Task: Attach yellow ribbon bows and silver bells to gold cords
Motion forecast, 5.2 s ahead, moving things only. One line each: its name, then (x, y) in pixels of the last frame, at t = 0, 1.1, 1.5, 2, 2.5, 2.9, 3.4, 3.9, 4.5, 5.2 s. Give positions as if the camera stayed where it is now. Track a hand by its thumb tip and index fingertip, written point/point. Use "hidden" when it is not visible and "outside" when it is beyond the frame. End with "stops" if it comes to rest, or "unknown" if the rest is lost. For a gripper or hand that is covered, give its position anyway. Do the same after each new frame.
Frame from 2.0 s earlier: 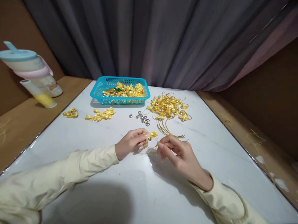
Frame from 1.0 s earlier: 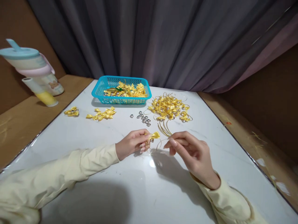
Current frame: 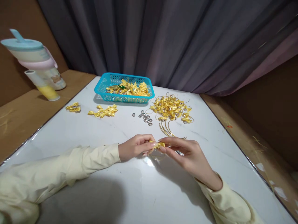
yellow ribbon bow with silver bell and gold cord: (158, 145) (159, 144) (158, 140) (158, 141) (158, 141) (158, 140) (157, 139) (158, 139) (158, 140) (158, 142)
left hand: (158, 143)/(154, 150) (158, 143)/(153, 149) (158, 140)/(152, 145) (158, 139)/(152, 144) (159, 140)/(153, 146) (159, 139)/(153, 144) (157, 138)/(151, 143) (157, 138)/(152, 143) (160, 140)/(153, 145) (159, 140)/(152, 146)
right hand: (163, 148)/(159, 144) (179, 137)/(173, 132) (171, 146)/(171, 155) (163, 153)/(169, 168) (161, 151)/(166, 165) (160, 149)/(166, 165) (161, 149)/(165, 164) (160, 148)/(164, 163) (161, 148)/(167, 164) (161, 149)/(167, 164)

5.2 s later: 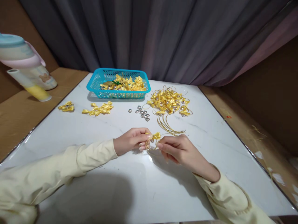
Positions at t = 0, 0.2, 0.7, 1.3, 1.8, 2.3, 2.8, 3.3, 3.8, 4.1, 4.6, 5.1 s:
yellow ribbon bow with silver bell and gold cord: (155, 137) (155, 137) (155, 136) (155, 133) (155, 134) (157, 138) (157, 144) (156, 142) (154, 138) (154, 137) stops
left hand: (155, 135)/(149, 142) (155, 136)/(148, 142) (155, 135)/(150, 142) (154, 133)/(149, 139) (153, 134)/(150, 140) (155, 138)/(151, 143) (155, 143)/(151, 148) (155, 141)/(149, 146) (155, 137)/(149, 142) (154, 135)/(148, 141) (153, 134)/(148, 140) (152, 132)/(146, 138)
right hand: (158, 144)/(164, 158) (158, 144)/(165, 159) (156, 142)/(160, 156) (156, 141)/(158, 155) (156, 142)/(158, 153) (157, 147)/(165, 158) (163, 152)/(174, 162) (161, 150)/(174, 158) (159, 145)/(168, 155) (159, 144)/(165, 154) stops

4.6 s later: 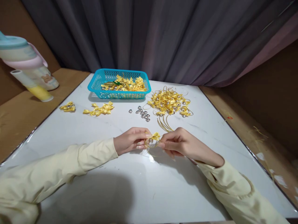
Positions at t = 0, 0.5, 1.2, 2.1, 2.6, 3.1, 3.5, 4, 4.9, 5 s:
yellow ribbon bow with silver bell and gold cord: (154, 138) (153, 136) (152, 137) (152, 137) (152, 138) (152, 140) (153, 146) (153, 140) (152, 134) (151, 133)
left hand: (154, 135)/(148, 140) (152, 133)/(146, 138) (150, 135)/(144, 138) (150, 134)/(143, 138) (150, 136)/(143, 138) (151, 137)/(143, 140) (153, 142)/(147, 147) (153, 137)/(146, 142) (153, 134)/(148, 140) (151, 133)/(147, 140)
right hand: (159, 144)/(166, 155) (160, 144)/(165, 154) (157, 145)/(164, 154) (159, 144)/(167, 154) (158, 144)/(167, 155) (161, 146)/(166, 157) (163, 152)/(173, 160) (161, 148)/(169, 156) (158, 137)/(159, 138) (160, 134)/(161, 134)

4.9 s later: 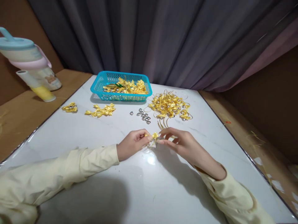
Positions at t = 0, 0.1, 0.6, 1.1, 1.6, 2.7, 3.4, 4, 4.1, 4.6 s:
yellow ribbon bow with silver bell and gold cord: (153, 137) (152, 136) (152, 136) (152, 139) (152, 137) (152, 135) (154, 140) (154, 144) (154, 147) (153, 145)
needle with yellow thread: hidden hidden hidden hidden (152, 147) (161, 138) (163, 134) (161, 136) (160, 137) (158, 140)
left hand: (154, 136)/(149, 142) (152, 136)/(148, 142) (150, 138)/(148, 143) (151, 142)/(149, 149) (150, 139)/(148, 144) (154, 134)/(148, 140) (155, 139)/(149, 144) (155, 143)/(148, 148) (155, 147)/(149, 150) (151, 147)/(149, 152)
right hand: (159, 140)/(159, 141) (161, 137)/(161, 137) (154, 140)/(155, 143) (155, 142)/(157, 153) (159, 155)/(156, 158) (160, 134)/(166, 144) (161, 134)/(164, 143) (167, 140)/(164, 143) (165, 141)/(163, 144) (158, 151)/(158, 156)

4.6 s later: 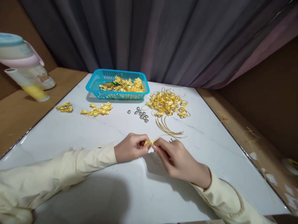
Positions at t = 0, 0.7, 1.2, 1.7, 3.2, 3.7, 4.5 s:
yellow ribbon bow with silver bell and gold cord: (151, 143) (150, 133) (150, 135) (151, 136) (149, 135) (149, 135) (150, 137)
needle with yellow thread: (156, 138) (153, 143) (149, 143) (152, 141) (156, 133) (160, 136) hidden
left hand: (149, 146)/(147, 150) (152, 133)/(146, 139) (151, 133)/(146, 139) (153, 136)/(146, 142) (148, 136)/(144, 141) (148, 136)/(145, 142) (148, 138)/(146, 143)
right hand: (156, 149)/(156, 154) (158, 147)/(158, 151) (152, 144)/(153, 149) (155, 142)/(156, 151) (164, 134)/(155, 121) (168, 135)/(161, 128) (156, 144)/(156, 147)

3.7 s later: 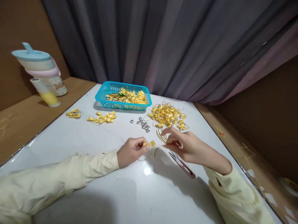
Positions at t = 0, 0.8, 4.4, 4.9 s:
right hand: (168, 145)/(162, 139) (157, 154)/(157, 157) unknown

